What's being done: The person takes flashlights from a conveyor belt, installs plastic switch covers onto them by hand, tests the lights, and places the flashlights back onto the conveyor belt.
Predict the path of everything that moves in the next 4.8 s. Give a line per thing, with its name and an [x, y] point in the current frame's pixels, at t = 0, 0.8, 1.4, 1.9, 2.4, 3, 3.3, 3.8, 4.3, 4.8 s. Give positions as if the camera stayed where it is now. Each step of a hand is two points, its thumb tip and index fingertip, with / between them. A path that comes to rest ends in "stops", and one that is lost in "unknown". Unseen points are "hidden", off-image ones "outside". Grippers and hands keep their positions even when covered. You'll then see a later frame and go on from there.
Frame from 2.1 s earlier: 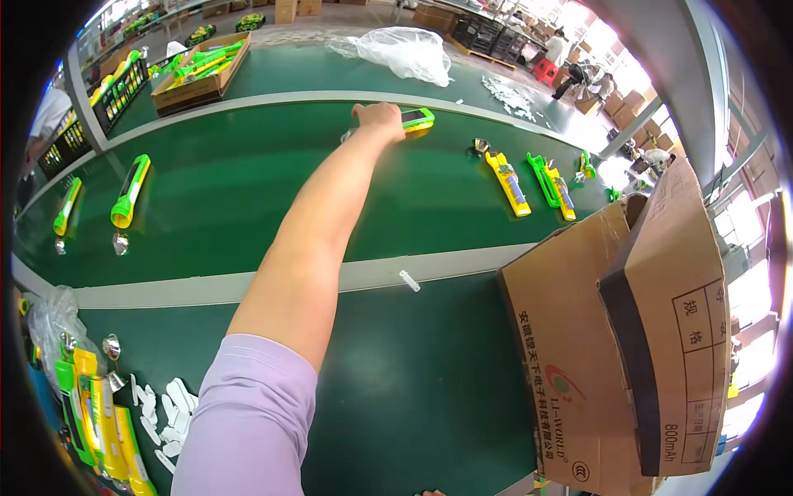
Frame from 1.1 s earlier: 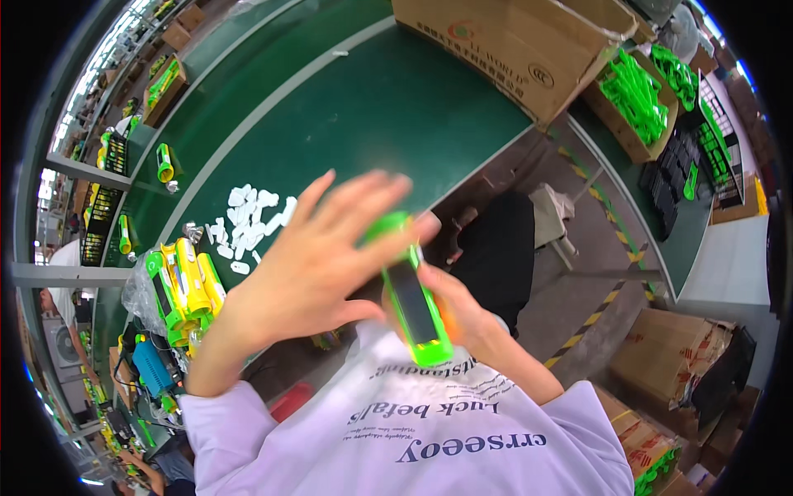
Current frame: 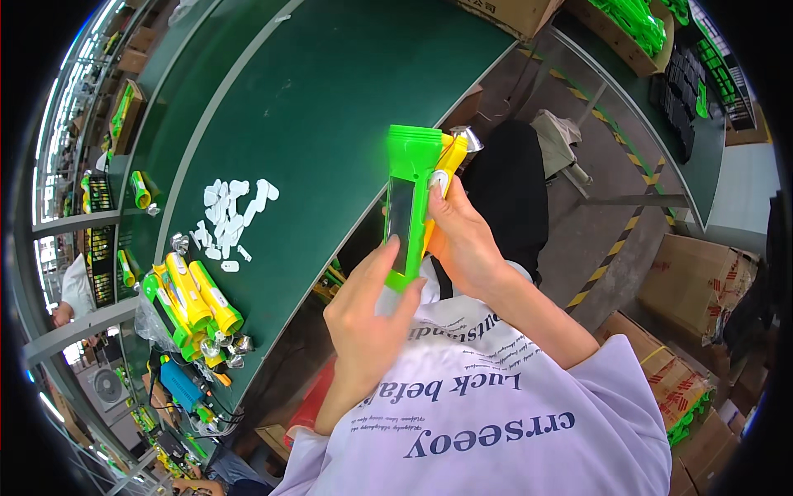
green and yellow flashlight: [416, 202] [427, 202] [451, 188] [468, 194] [472, 200] [459, 217] [458, 221] [446, 227] [449, 223] [445, 238]
white oval plastic cover: hidden hidden hidden hidden [257, 216] [300, 227] [332, 220] [414, 223] [429, 215] [432, 239]
left hand: [413, 286]/[391, 244] [420, 275]/[410, 230] [443, 261]/[419, 226] [221, 246]/[220, 239] [254, 225]/[253, 221] [297, 240]/[295, 221] [325, 239]/[322, 212] [419, 244]/[405, 213] [426, 239]/[426, 221] [419, 235]/[424, 223]
right hand: [434, 181]/[414, 175] [445, 190]/[414, 177] [416, 208]/[433, 174] [448, 213]/[455, 179] [454, 228]/[455, 191] [438, 247]/[439, 213] [440, 252]/[439, 217] [422, 260]/[426, 221] [425, 257]/[425, 220] [426, 270]/[421, 226]

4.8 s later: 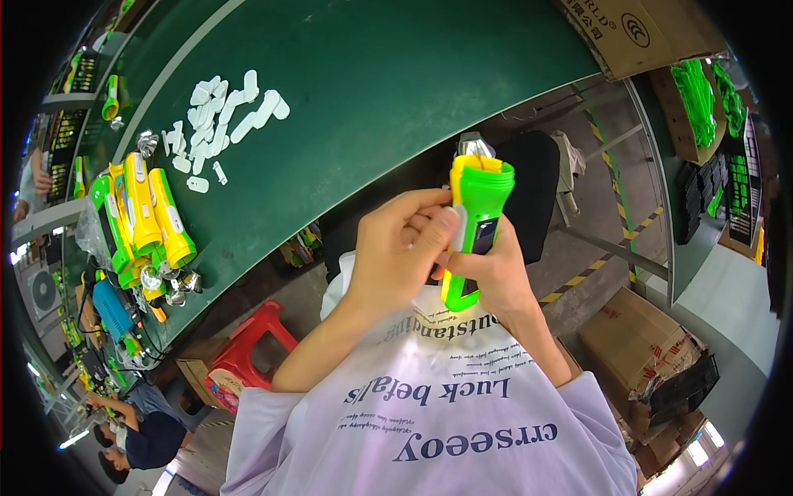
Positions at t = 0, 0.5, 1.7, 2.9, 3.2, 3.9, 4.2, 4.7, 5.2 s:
green and yellow flashlight: [473, 232] [451, 239] [479, 198] [492, 205] [486, 205] [468, 208] [463, 215] [464, 220] [460, 222]
white oval plastic cover: [457, 228] [444, 237] hidden hidden hidden [492, 201] [488, 206] [488, 212] [483, 216]
small white switch button: hidden hidden hidden hidden [171, 143] [224, 115] [291, 137] [458, 211] [455, 211]
left hand: [447, 219]/[453, 207] [445, 204]/[430, 217] [180, 174]/[176, 170] [177, 135]/[177, 132] [171, 151]/[172, 141] [238, 127]/[226, 114] [437, 224]/[430, 209] [439, 210]/[452, 199] [442, 206]/[440, 200]
right hand: [443, 260]/[448, 209] [421, 278]/[431, 263] [471, 263]/[450, 195] [484, 261]/[465, 202] [481, 261]/[459, 201] [469, 276]/[437, 215] [469, 289]/[433, 225] [464, 297]/[432, 232] [459, 301]/[431, 244]

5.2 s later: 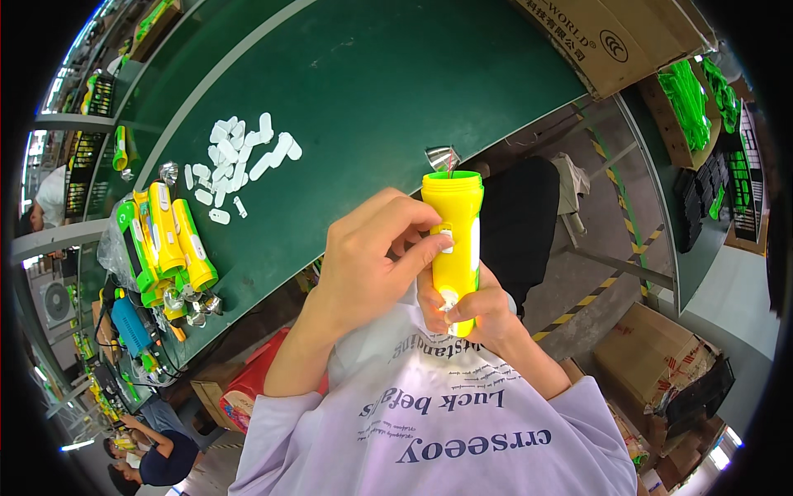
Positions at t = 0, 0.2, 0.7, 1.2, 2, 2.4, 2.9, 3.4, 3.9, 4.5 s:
green and yellow flashlight: [454, 250] [452, 260] [447, 272] [468, 267] [465, 273] [464, 272] [459, 274] [460, 271] [407, 250] [295, 147]
white oval plastic cover: [475, 243] [472, 250] [464, 261] [484, 259] [480, 263] [476, 262] [471, 265] [472, 262] [404, 234] [279, 187]
small white switch button: [446, 241] [443, 248] [438, 258] [459, 249] [456, 250] [455, 250] hidden hidden hidden hidden
left hand: [435, 237]/[432, 232] [434, 248]/[419, 253] [432, 257]/[408, 260] [457, 241]/[476, 239] [454, 235]/[469, 261] [450, 240]/[474, 258] [448, 242]/[469, 254] [444, 242]/[465, 255] [321, 288]/[282, 230] [285, 214]/[299, 174]
right hand: [455, 321]/[429, 271] [452, 328]/[427, 282] [450, 332]/[424, 292] [454, 322]/[436, 286] [451, 306]/[445, 285] [449, 307]/[442, 280] [444, 311]/[441, 279] [446, 311]/[441, 280] [447, 273]/[424, 235] [475, 152]/[489, 79]

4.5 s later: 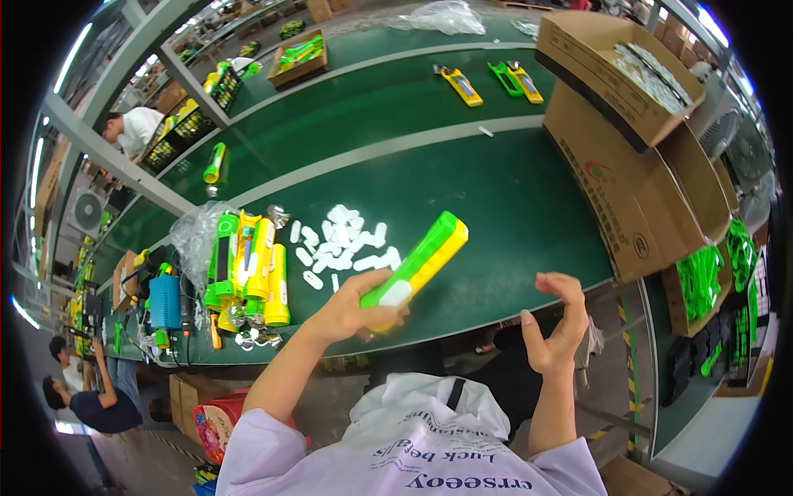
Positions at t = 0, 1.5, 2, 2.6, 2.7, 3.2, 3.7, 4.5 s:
green and yellow flashlight: [415, 272] [276, 130] stops
yellow flashlight half with battery: [462, 86] [458, 92] [452, 89] [547, 150] stops
green and yellow flashlight: [520, 82] [520, 82] [520, 82] [520, 82] [520, 82] [515, 91] [502, 89] [496, 291]
left hand: [398, 315]/[408, 290] [462, 76]/[436, 94] [464, 90]/[447, 95] [568, 151]/[540, 160] [555, 127]/[522, 146] [522, 77]/[487, 84] [511, 91]/[495, 85] [490, 308]/[487, 263]
right hand: [524, 318]/[548, 281] [523, 308]/[522, 300] [521, 309]/[519, 300] [521, 306]/[519, 298] [522, 306]/[520, 298] [523, 314]/[521, 308] [524, 310]/[523, 302] [501, 303]/[479, 283]

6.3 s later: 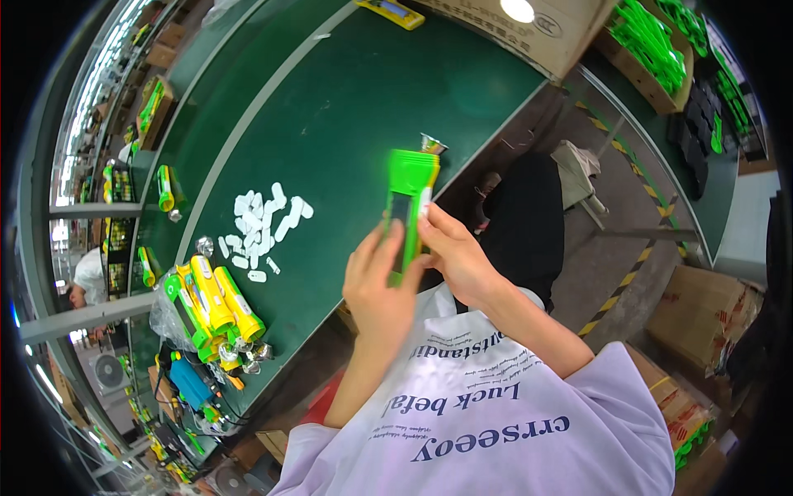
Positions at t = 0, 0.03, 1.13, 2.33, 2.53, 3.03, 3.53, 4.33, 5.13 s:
green and yellow flashlight: [409, 211] [411, 212] [462, 227] [458, 237] [460, 236] [461, 237] [460, 237] [436, 251] [411, 262]
white oval plastic cover: hidden hidden [303, 201] [446, 226] [449, 227] [458, 225] [456, 229] [440, 246] [451, 236]
left hand: [420, 261]/[398, 224] [424, 262]/[402, 225] [301, 214]/[299, 189] [444, 244]/[439, 215] [444, 245]/[441, 212] [451, 253]/[451, 234] [451, 248]/[449, 224] [454, 235]/[444, 236] [431, 221]/[438, 215]
right hand: [418, 216]/[402, 209] [420, 218]/[403, 211] [456, 259]/[459, 215] [456, 277]/[448, 222] [454, 274]/[451, 221] [460, 277]/[453, 236] [464, 277]/[454, 236] [443, 285]/[456, 262] [436, 306]/[426, 280]

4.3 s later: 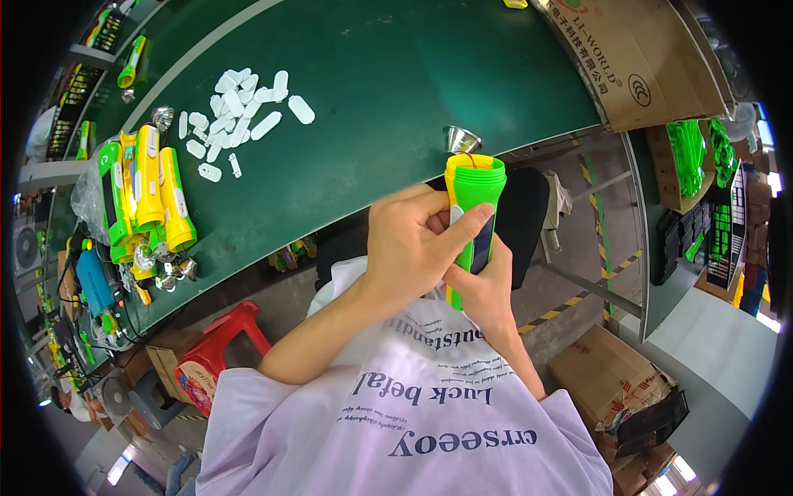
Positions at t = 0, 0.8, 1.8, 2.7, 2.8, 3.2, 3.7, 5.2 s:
green and yellow flashlight: [471, 227] [445, 227] [482, 223] [482, 216] [481, 215] [489, 203] [510, 171] [552, 180]
pile of white plastic covers: [233, 117] [233, 117] [233, 117] [241, 116] [241, 114] [254, 115] [250, 99] hidden
left hand: [481, 216]/[463, 211] [460, 190]/[456, 186] [215, 131]/[218, 119] [312, 146]/[279, 100] [281, 111]/[247, 72] [239, 133]/[211, 106] [229, 33]/[212, 7] unknown
right hand: [433, 260]/[451, 241] [423, 282]/[416, 249] [467, 278]/[457, 220] [464, 269]/[459, 214] [464, 270]/[457, 214] [469, 257]/[462, 202] [487, 222]/[482, 174] [529, 216]/[530, 174]

